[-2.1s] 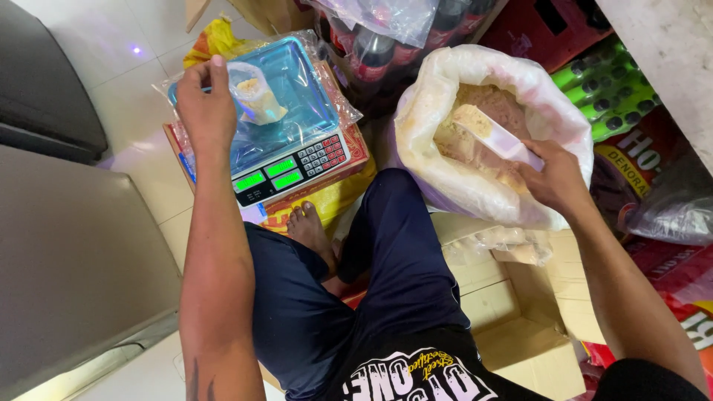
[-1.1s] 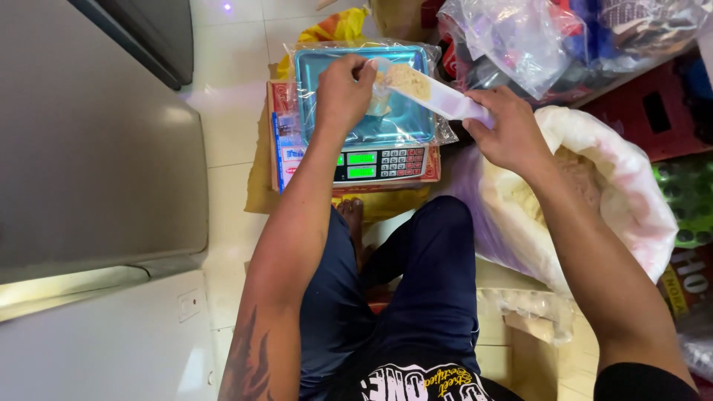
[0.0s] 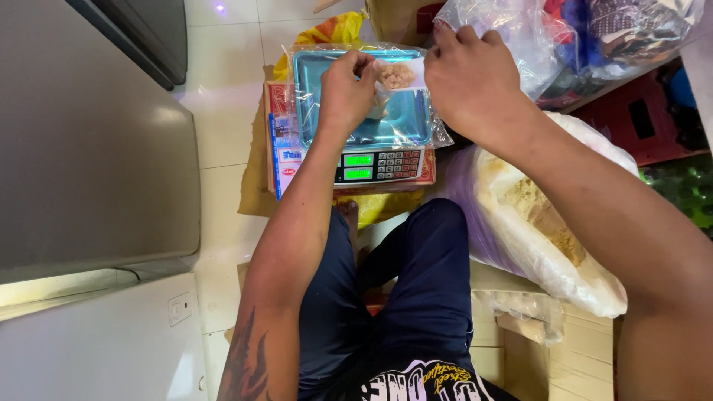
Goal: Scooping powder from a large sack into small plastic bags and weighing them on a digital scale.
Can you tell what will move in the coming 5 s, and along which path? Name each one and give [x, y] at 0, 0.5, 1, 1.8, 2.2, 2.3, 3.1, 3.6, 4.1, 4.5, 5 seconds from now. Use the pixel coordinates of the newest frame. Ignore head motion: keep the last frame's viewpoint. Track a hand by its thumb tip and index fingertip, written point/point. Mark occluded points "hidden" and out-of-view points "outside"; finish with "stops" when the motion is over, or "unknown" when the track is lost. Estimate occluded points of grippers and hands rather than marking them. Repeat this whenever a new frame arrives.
white plastic scoop: [414, 74] [385, 78] [401, 73] [421, 63] [468, 56] [485, 59] [591, 197] [557, 213] [546, 202] [542, 198] [520, 185]
left hand: [375, 68]/[373, 68] [372, 72]/[369, 72] [367, 68]/[365, 69] [366, 69]/[363, 69] [379, 67]/[369, 59] [397, 84]/[384, 58] [387, 60]/[373, 44] [360, 50]/[361, 63] [373, 47]/[368, 61] [370, 48]/[365, 60] [362, 47]/[360, 62]
right hand: [443, 71]/[448, 59] [418, 68]/[426, 62] [437, 62]/[441, 57] [457, 60]/[459, 42] [511, 93]/[512, 68] [519, 100]/[524, 68] [607, 243]/[619, 224] [571, 235]/[579, 235] [557, 223]/[561, 222] [560, 222]/[561, 213] [521, 196]/[526, 186]

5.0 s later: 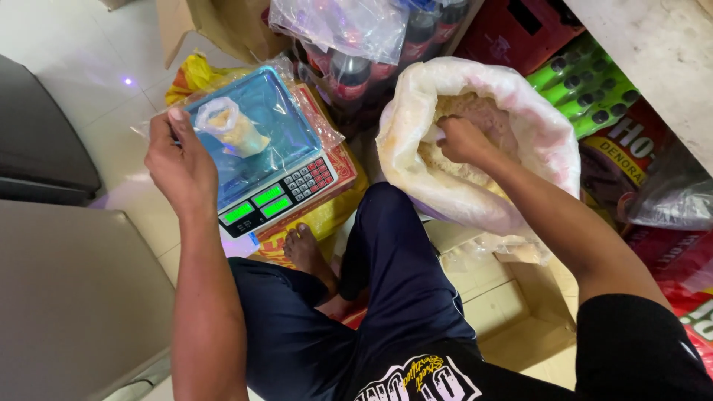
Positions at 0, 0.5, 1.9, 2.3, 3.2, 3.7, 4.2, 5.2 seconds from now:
white plastic scoop: [435, 134] [446, 127] [312, 102] [259, 107] [214, 106] [203, 104] [201, 114] [196, 112]
small clear plastic bag of powder: [232, 127] [232, 127] [225, 127] [217, 137] stops
left hand: [174, 110]/[189, 120] [176, 110]/[194, 123] [202, 118]/[204, 114] [194, 116]/[193, 112] [208, 120]/[183, 100] [201, 120]/[182, 103] [208, 120]/[180, 101] [190, 121]/[174, 100]
right hand: [439, 145]/[441, 131] [454, 142]/[452, 125] [356, 118]/[340, 87] [306, 110]/[285, 86] [226, 85]/[217, 65] [221, 84]/[223, 72] [215, 94]/[218, 80] [215, 94]/[203, 70]

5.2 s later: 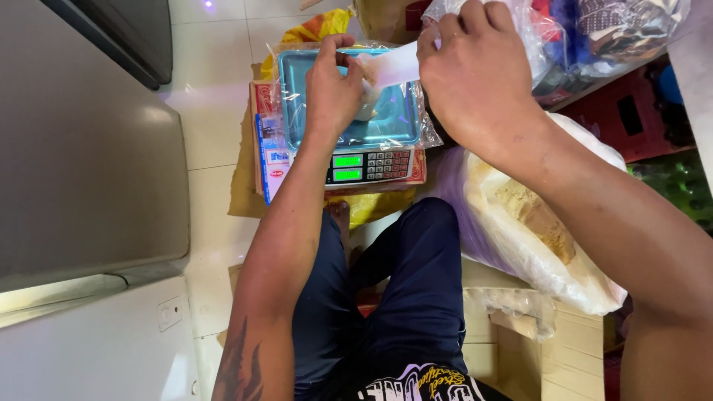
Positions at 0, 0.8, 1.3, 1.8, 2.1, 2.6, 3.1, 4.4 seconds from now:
white plastic scoop: [403, 63] [441, 27] [399, 12] [410, 7] [423, 7] [594, 151] [564, 220] [556, 188]
small clear plastic bag of powder: [367, 94] [372, 84] [373, 83] [376, 84] [379, 82] [379, 84] [393, 89] [387, 90]
left hand: [354, 66]/[353, 41] [358, 67]/[355, 45] [359, 67]/[357, 41] [365, 61]/[356, 39] [371, 74]/[359, 38] [364, 50]/[352, 44] [366, 53]/[360, 54] [363, 55]/[357, 57]
right hand: [433, 58]/[439, 33] [462, 77]/[462, 52] [390, 73]/[395, 63] [398, 67]/[405, 54] [410, 69]/[418, 57] [578, 194]/[585, 176] [572, 245]/[586, 246] [556, 211]/[566, 212]

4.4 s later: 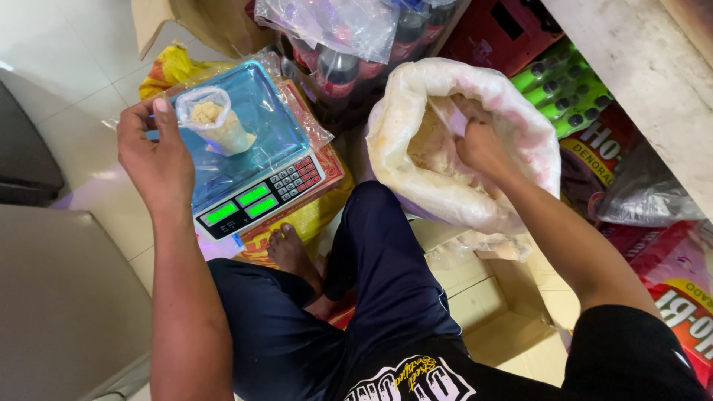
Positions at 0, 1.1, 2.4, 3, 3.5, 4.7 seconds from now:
white plastic scoop: [451, 117] [337, 104] [229, 95] [214, 86] [175, 98] [162, 91]
small clear plastic bag of powder: [216, 121] [202, 117] [196, 131] [196, 129] [202, 121] [198, 121]
left hand: [163, 104]/[163, 106] [169, 103]/[169, 101] [165, 101]/[165, 104] [168, 104]/[162, 101] [173, 102]/[175, 100] [170, 102]/[147, 83]
right hand: [461, 139]/[471, 134] [376, 134]/[370, 92] [269, 93]/[267, 69] [251, 73]/[225, 43] [200, 67]/[221, 66] [195, 62]/[205, 64]

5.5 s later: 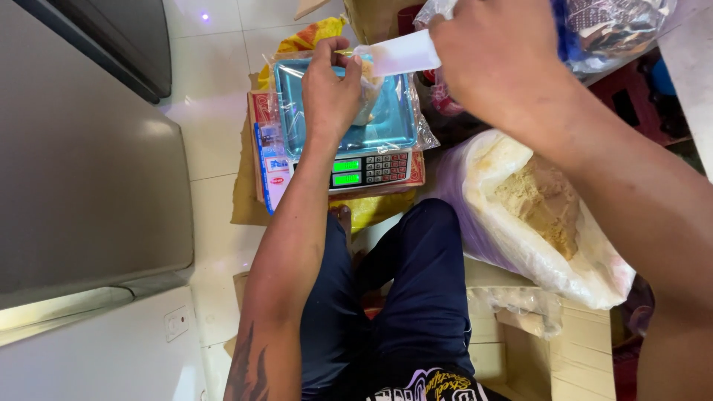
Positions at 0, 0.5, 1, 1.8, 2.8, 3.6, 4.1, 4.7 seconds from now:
white plastic scoop: [410, 52] [439, 36] [391, 18] [404, 14] [560, 207] [533, 167] [558, 198] [571, 174]
small clear plastic bag of powder: [367, 89] [368, 84] [367, 87] [370, 85] [383, 88] [375, 88] [379, 86] [373, 85]
left hand: [354, 64]/[347, 45] [356, 65]/[351, 50] [351, 64]/[352, 55] [355, 59]/[352, 50] [365, 62]/[359, 60] stops
right hand: [456, 47]/[456, 35] [451, 81]/[452, 69] [386, 76]/[386, 61] [395, 70]/[401, 60] [567, 236]/[572, 239] [535, 186]/[546, 178] [560, 225]/[588, 208] [591, 216]/[608, 186]

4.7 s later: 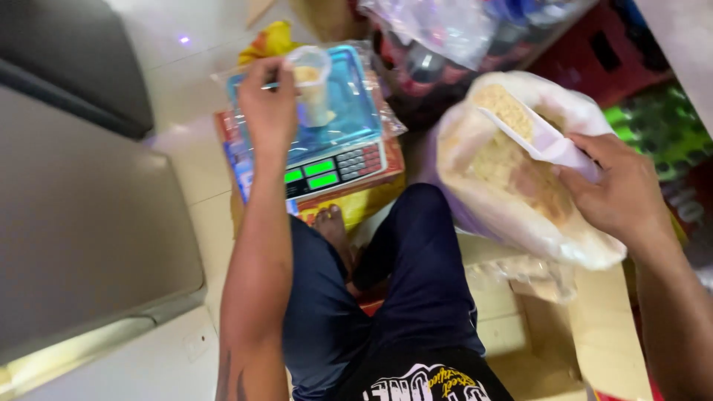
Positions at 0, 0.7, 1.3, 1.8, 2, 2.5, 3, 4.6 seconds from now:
white plastic scoop: [533, 135] [360, 75] [338, 64] [303, 61] [293, 60] [293, 57] [286, 52] hidden
small clear plastic bag of powder: [312, 87] [302, 94] [301, 95] [308, 90] [307, 86] [300, 94] [297, 95] [295, 95]
left hand: [288, 69]/[288, 64] [283, 67]/[283, 63] [288, 69]/[288, 63] [287, 64]/[291, 64] [286, 60]/[287, 57] [278, 61]/[279, 55] [274, 61]/[276, 54] [276, 53]/[271, 51]
right hand: [560, 174]/[572, 139] [400, 94]/[390, 62] [379, 63]/[385, 43] [328, 38]/[334, 27] [318, 37]/[324, 25] [321, 22]/[327, 28] [327, 25]/[330, 28] unknown

